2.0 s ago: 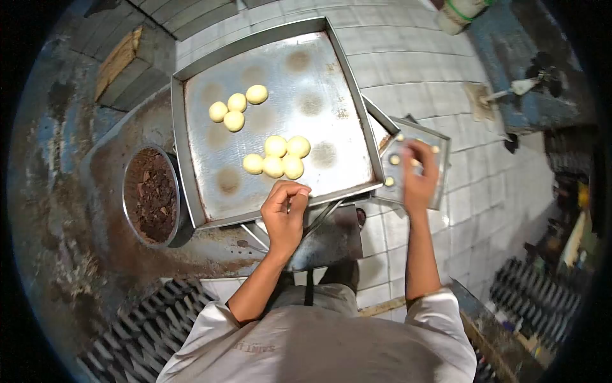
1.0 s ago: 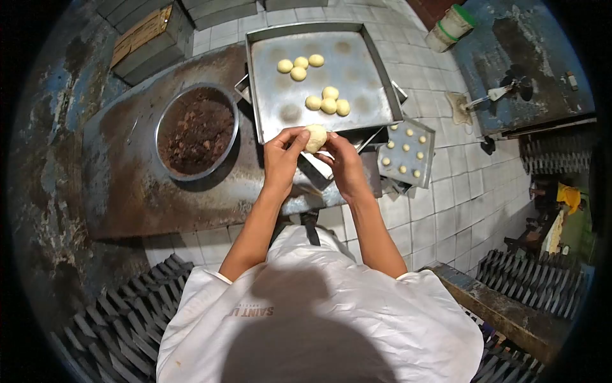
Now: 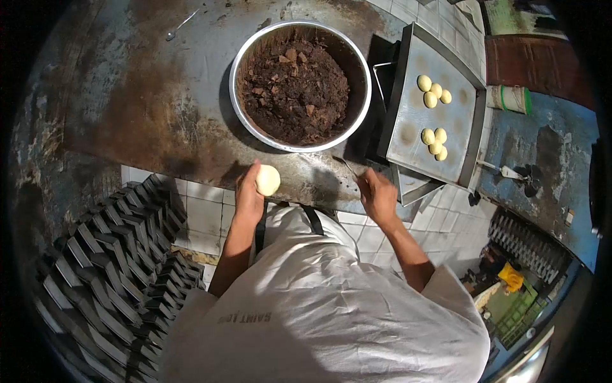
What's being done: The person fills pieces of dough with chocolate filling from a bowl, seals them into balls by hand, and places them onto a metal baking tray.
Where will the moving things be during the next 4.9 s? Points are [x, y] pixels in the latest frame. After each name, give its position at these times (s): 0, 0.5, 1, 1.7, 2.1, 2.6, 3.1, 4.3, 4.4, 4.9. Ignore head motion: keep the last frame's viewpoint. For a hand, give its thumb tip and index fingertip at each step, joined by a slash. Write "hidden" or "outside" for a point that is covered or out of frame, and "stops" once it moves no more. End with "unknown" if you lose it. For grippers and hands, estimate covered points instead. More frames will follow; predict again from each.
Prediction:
pale yellow dough ball: [267, 179] [243, 159] [315, 151] [369, 189] [369, 189] [357, 190] [337, 192] [334, 194] [340, 196] [387, 198]
small metal spoon: [348, 168] [305, 122] [329, 159] hidden hidden hidden hidden hidden hidden hidden
left hand: [257, 162]/[264, 164] [223, 149]/[232, 145] [299, 140]/[314, 137] [373, 194]/[377, 184] [377, 222]/[386, 192] [368, 232]/[383, 214] [338, 233]/[347, 222] [349, 209]/[354, 212] [361, 204]/[364, 211] [419, 205]/[418, 196]
right hand: [360, 181]/[364, 177] [305, 130]/[312, 129] [335, 171]/[342, 171] [389, 210]/[387, 186] [395, 220]/[402, 202] [377, 242]/[392, 225] [346, 263]/[362, 252] [359, 250]/[362, 239] [369, 246]/[371, 235] [408, 214]/[399, 202]

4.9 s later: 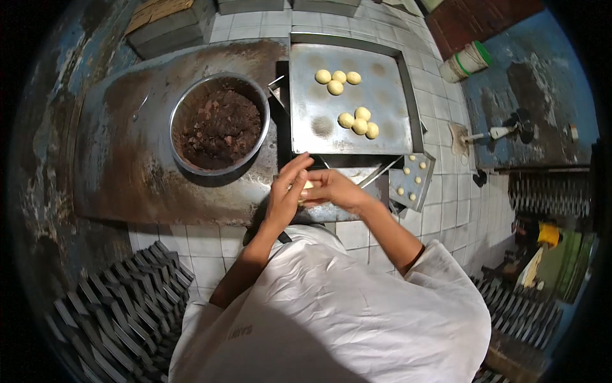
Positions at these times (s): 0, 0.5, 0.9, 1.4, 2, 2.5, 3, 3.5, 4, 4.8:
pale yellow dough ball: [306, 188] [321, 123] stops
pale yellow dough ball: [345, 121] [340, 122] [335, 124] [329, 126] [251, 195] [193, 200] [188, 193] [237, 172] [263, 182] [263, 191]
small metal spoon: hidden [298, 187] [298, 187] [298, 187] [283, 182] [253, 162] [234, 163] [282, 189] [299, 191] hidden
left hand: [299, 169]/[308, 166] [200, 213]/[202, 208] [208, 208]/[210, 203] [326, 129]/[325, 120] [231, 184]/[247, 176] [168, 187]/[174, 185] [161, 183]/[168, 180] [208, 162]/[218, 157] [239, 181]/[254, 172] [255, 217]/[253, 190]
right hand: [302, 187]/[296, 180] [312, 103]/[313, 91] [330, 110]/[334, 102] [353, 113]/[345, 114] [282, 181]/[283, 178] [240, 161]/[238, 156] [215, 158]/[221, 157] [274, 192]/[280, 192] [310, 197]/[312, 199] [262, 212]/[255, 183]

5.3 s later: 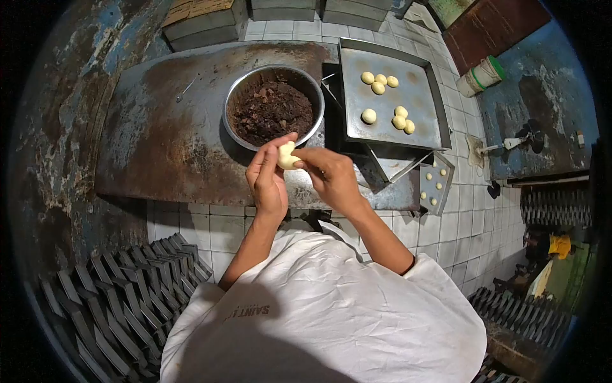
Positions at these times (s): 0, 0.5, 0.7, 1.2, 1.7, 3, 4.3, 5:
pale yellow dough ball: [288, 156] [283, 157] [281, 166] [286, 157] [315, 154] hidden [428, 129] [428, 129]
pale yellow dough ball: [408, 126] [408, 126] [408, 126] [408, 126] [408, 126] [408, 126] [320, 176] [246, 184]
left hand: [272, 148]/[286, 139] [260, 149]/[271, 145] [259, 155]/[273, 148] [262, 155]/[274, 148] [321, 139]/[325, 140] [318, 155]/[317, 152] [319, 151]/[327, 147] [214, 157]/[223, 157]
right hand: [298, 172]/[299, 152] [277, 173]/[277, 158] [274, 168]/[278, 160] [281, 175]/[282, 156] [328, 162]/[332, 149] [420, 111]/[423, 99] [352, 161]/[345, 162] [276, 133]/[276, 132]

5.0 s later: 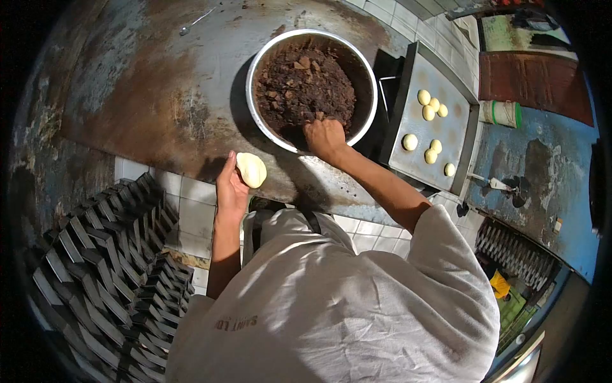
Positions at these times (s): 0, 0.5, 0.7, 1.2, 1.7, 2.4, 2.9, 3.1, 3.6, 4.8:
pale yellow dough ball: [251, 169] [294, 153] [322, 155] [359, 182] [374, 200] [377, 198] [360, 212] [361, 219] [350, 205] [440, 185]
small metal spoon: hidden [317, 154] [342, 172] [371, 198] hidden hidden hidden hidden hidden [421, 212]
left hand: [231, 154]/[241, 152] [281, 141]/[293, 137] [325, 148]/[338, 146] [375, 187]/[391, 186] [398, 210]/[397, 207] [397, 233]/[401, 219] [383, 240]/[386, 235] [381, 257]/[393, 256] [360, 223]/[370, 217] [452, 196]/[451, 187]
right hand: [313, 132]/[310, 127] [335, 166]/[342, 168] [351, 185]/[357, 185] [378, 209]/[376, 211] [402, 231]/[400, 209] [401, 244]/[412, 234] [381, 260]/[393, 252] [382, 259]/[393, 253] [362, 245]/[376, 235] [452, 193]/[448, 181]

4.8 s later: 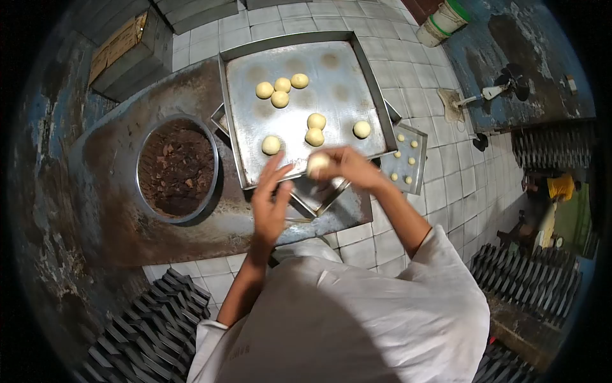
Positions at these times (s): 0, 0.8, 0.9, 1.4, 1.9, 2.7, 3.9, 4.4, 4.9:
pale yellow dough ball: [318, 166] [345, 97] [347, 91] stops
pale yellow dough ball: [315, 137] [315, 137] [315, 137] [288, 160] [232, 224] [172, 239] [234, 224] [249, 228] [206, 238]
small metal spoon: [299, 220] [299, 220] [299, 220] [299, 220] hidden hidden [275, 221] hidden hidden
left hand: [288, 183]/[292, 170] [216, 217]/[218, 213] [218, 214]/[220, 210] [281, 171]/[277, 160] [200, 223]/[214, 217] [149, 238]/[154, 233] [206, 224]/[217, 215] [231, 233]/[237, 221] [193, 249]/[189, 235]
right hand: [317, 170]/[314, 158] [327, 95]/[329, 79] [322, 131]/[318, 119] [289, 160]/[288, 157] [258, 214]/[259, 210] [184, 202]/[191, 202] [281, 225]/[285, 228] [253, 246]/[241, 225] [209, 267]/[202, 249]

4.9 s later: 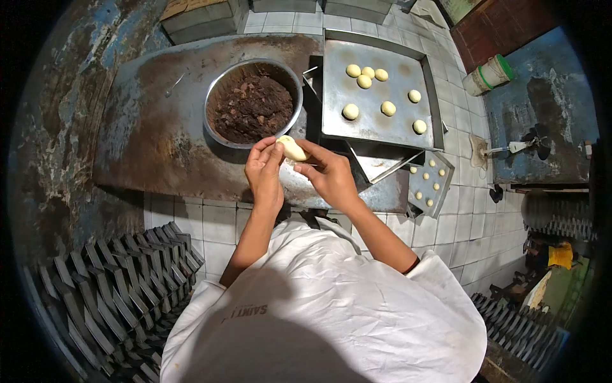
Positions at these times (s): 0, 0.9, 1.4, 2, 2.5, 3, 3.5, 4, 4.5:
pale yellow dough ball: [291, 148] [266, 155] [251, 160] [311, 151] [380, 122] [384, 90] stops
pale yellow dough ball: [388, 108] [388, 108] [388, 108] [388, 108] [388, 108] [388, 108] [386, 108] [366, 117] [293, 160]
small metal spoon: hidden hidden hidden hidden [361, 159] [361, 159] [361, 159] [361, 159] [324, 172]
left hand: [283, 147]/[281, 136] [238, 159]/[259, 149] [236, 149]/[249, 145] [307, 127]/[319, 137] [363, 131]/[364, 124] [267, 167]/[269, 163] [280, 158]/[283, 155] [368, 110]/[364, 109] [275, 144]/[292, 144]
right hand: [298, 165]/[299, 146] [247, 163]/[253, 155] [250, 162]/[253, 151] [314, 151]/[319, 143] [380, 123]/[377, 118] [382, 71]/[389, 67] [390, 103]/[392, 97] [389, 107]/[377, 108] [329, 169]/[329, 165]

